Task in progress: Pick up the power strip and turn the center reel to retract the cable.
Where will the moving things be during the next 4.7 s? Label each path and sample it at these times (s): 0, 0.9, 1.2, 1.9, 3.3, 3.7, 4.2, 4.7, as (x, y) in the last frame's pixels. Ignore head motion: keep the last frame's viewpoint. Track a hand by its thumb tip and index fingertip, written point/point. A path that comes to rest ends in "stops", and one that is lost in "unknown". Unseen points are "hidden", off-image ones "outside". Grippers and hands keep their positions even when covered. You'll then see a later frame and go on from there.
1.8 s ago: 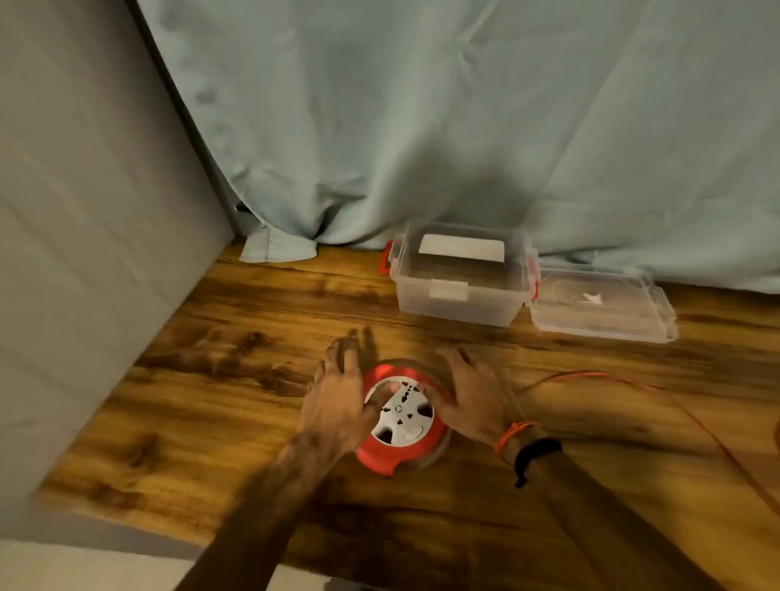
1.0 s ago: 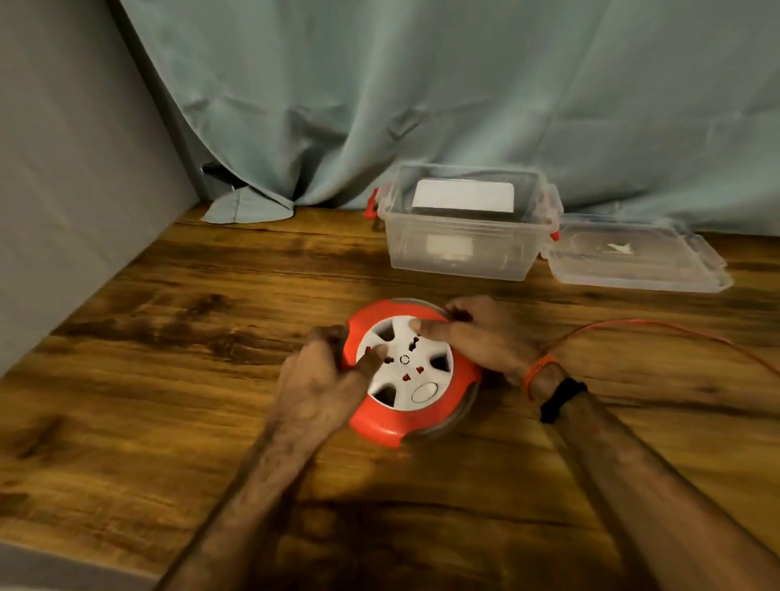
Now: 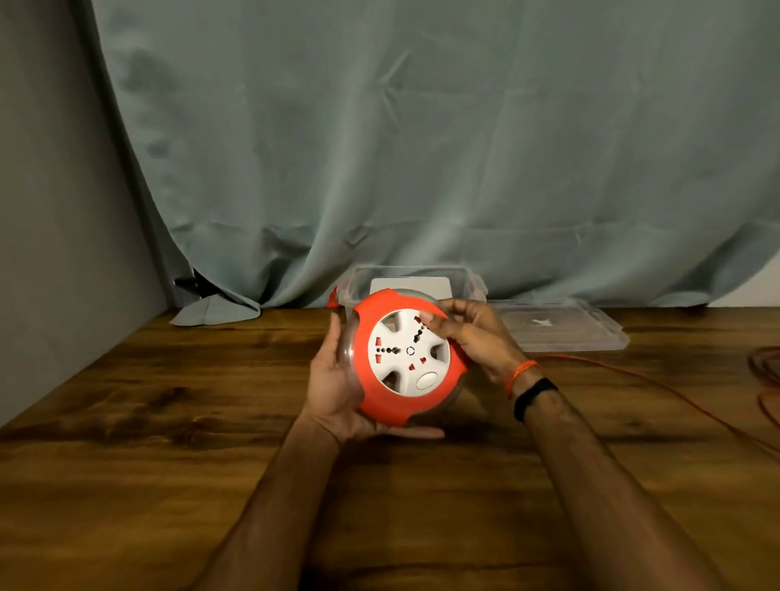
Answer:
round orange and white power strip reel with cable: (408, 353) (402, 337) (401, 335) (400, 337) (404, 339) stops
left hand: (350, 313)/(415, 328) (348, 314)/(408, 314) (346, 315)/(404, 311) (347, 320)/(401, 313) (350, 318)/(408, 312) stops
right hand: (419, 318)/(420, 315) (403, 360)/(423, 319) (395, 357)/(424, 319) (412, 342)/(426, 325) (420, 356)/(420, 303) (393, 348)/(435, 355) (429, 349)/(415, 304) (409, 367)/(433, 320)

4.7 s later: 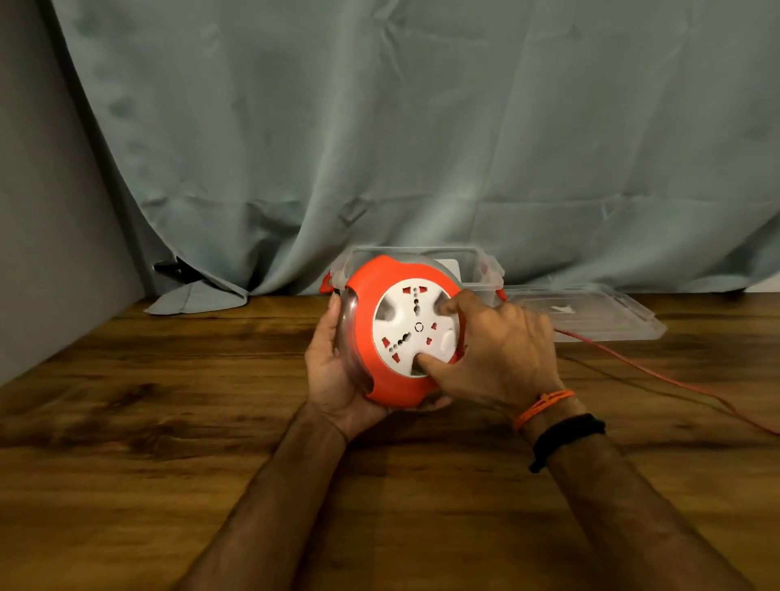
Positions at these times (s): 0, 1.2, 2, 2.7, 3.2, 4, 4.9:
left hand: (344, 296)/(418, 292) (352, 299)/(429, 298) (349, 300)/(423, 300) (346, 297)/(422, 294) (352, 299)/(430, 303) (350, 299)/(421, 295) (343, 298)/(410, 294)
right hand: (413, 359)/(442, 303) (399, 355)/(453, 339) (425, 360)/(436, 302) (451, 341)/(423, 280) (449, 341)/(414, 291) (446, 345)/(420, 288) (390, 329)/(442, 366)

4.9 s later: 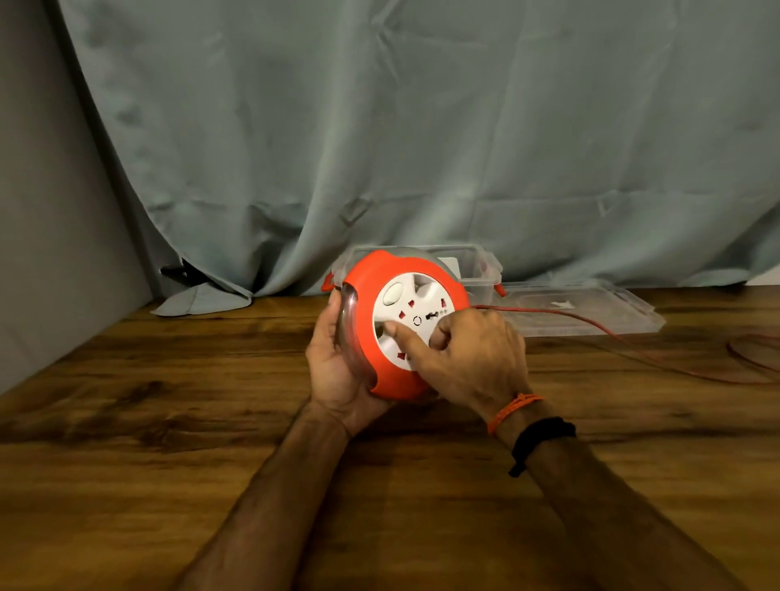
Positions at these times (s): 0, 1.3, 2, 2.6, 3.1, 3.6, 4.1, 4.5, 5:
left hand: (343, 293)/(409, 289) (348, 295)/(412, 289) (353, 297)/(427, 294) (340, 295)/(406, 286) (352, 295)/(425, 291) (349, 296)/(416, 293) (353, 294)/(414, 290) (357, 296)/(421, 287) (345, 293)/(414, 290)
right hand: (389, 322)/(441, 359) (394, 317)/(445, 358) (430, 350)/(431, 289) (405, 321)/(442, 342) (428, 349)/(426, 285) (387, 318)/(443, 362) (435, 348)/(426, 285) (425, 345)/(437, 288) (403, 320)/(446, 343)

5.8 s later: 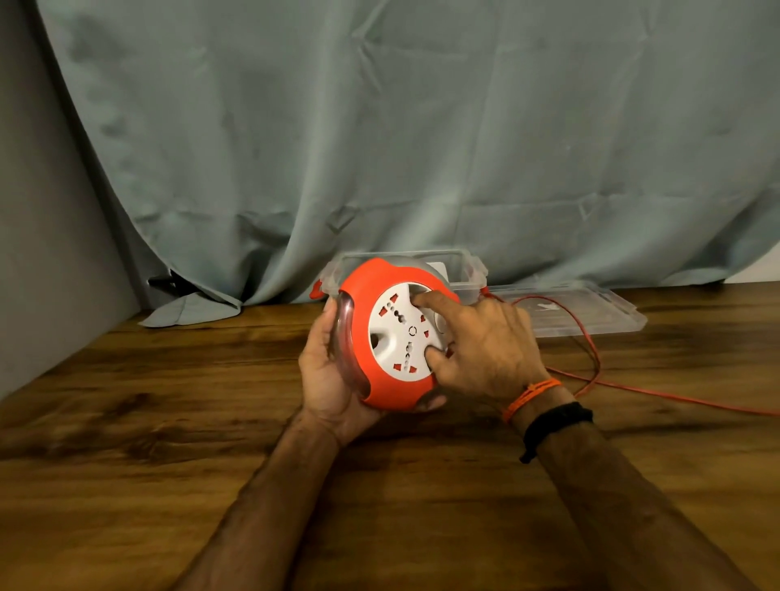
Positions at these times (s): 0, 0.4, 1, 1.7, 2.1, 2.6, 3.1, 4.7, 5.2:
round orange and white power strip reel with cable: (402, 333) (402, 329) (404, 333) (405, 334) (388, 326) (373, 324) (368, 327) (356, 329) (361, 335)
left hand: (340, 299)/(411, 295) (339, 299)/(405, 294) (342, 301)/(417, 300) (343, 302)/(409, 297) (327, 298)/(396, 292) (305, 297)/(379, 286) (309, 297)/(391, 294) (288, 300)/(354, 286) unknown
right hand: (420, 345)/(411, 285) (378, 340)/(443, 356) (433, 345)/(412, 289) (403, 355)/(428, 302) (398, 348)/(420, 301) (451, 303)/(467, 299) (461, 294)/(448, 307) (442, 337)/(433, 329) (439, 333)/(442, 343)

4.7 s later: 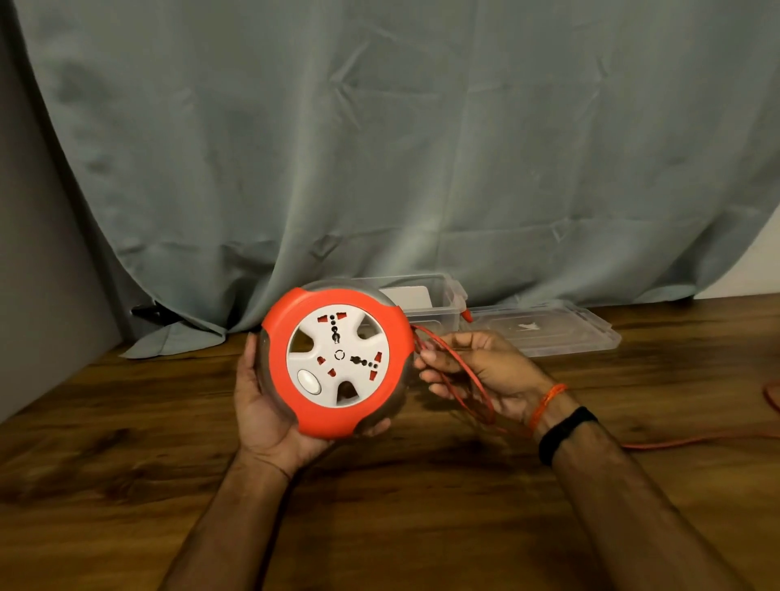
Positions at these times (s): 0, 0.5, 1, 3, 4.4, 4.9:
right hand: (421, 365)/(414, 356) (420, 360)/(423, 369) (434, 342)/(418, 330) (433, 341)/(427, 313) (468, 348)/(472, 319) (438, 389)/(434, 385)

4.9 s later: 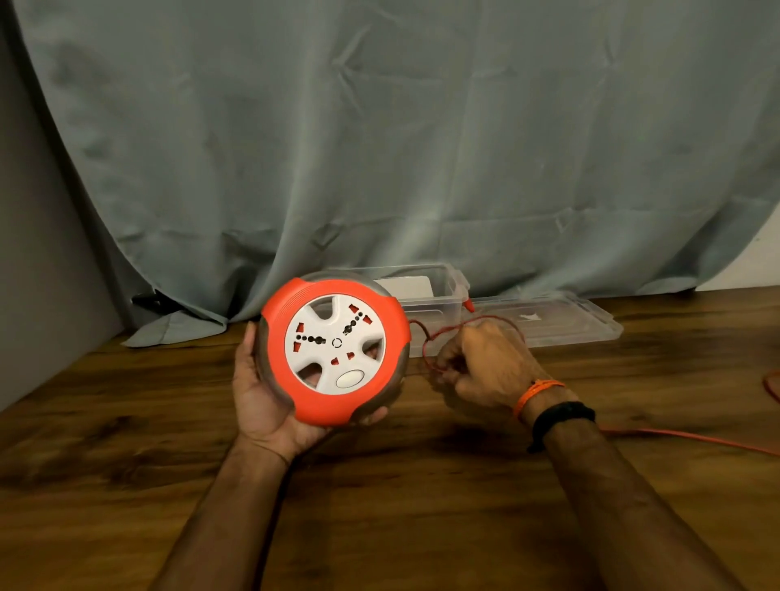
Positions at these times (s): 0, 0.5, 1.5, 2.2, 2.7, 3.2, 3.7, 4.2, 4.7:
round orange and white power strip reel with cable: (335, 347) (334, 345) (380, 364) (370, 348) (363, 350) (379, 363) (371, 345) (371, 345) (362, 345)
left hand: (264, 318)/(354, 299) (274, 322)/(345, 307) (318, 321)/(394, 330) (302, 318)/(366, 308) (299, 320)/(372, 316) (323, 324)/(393, 328) (305, 316)/(358, 306) (311, 318)/(360, 307) (297, 316)/(366, 307)
right hand: (440, 378)/(436, 374) (427, 408)/(436, 379) (407, 374)/(386, 320) (365, 371)/(392, 335) (409, 356)/(375, 311) (409, 366)/(380, 319) (350, 363)/(399, 342) (355, 339)/(394, 381) (377, 369)/(390, 311)

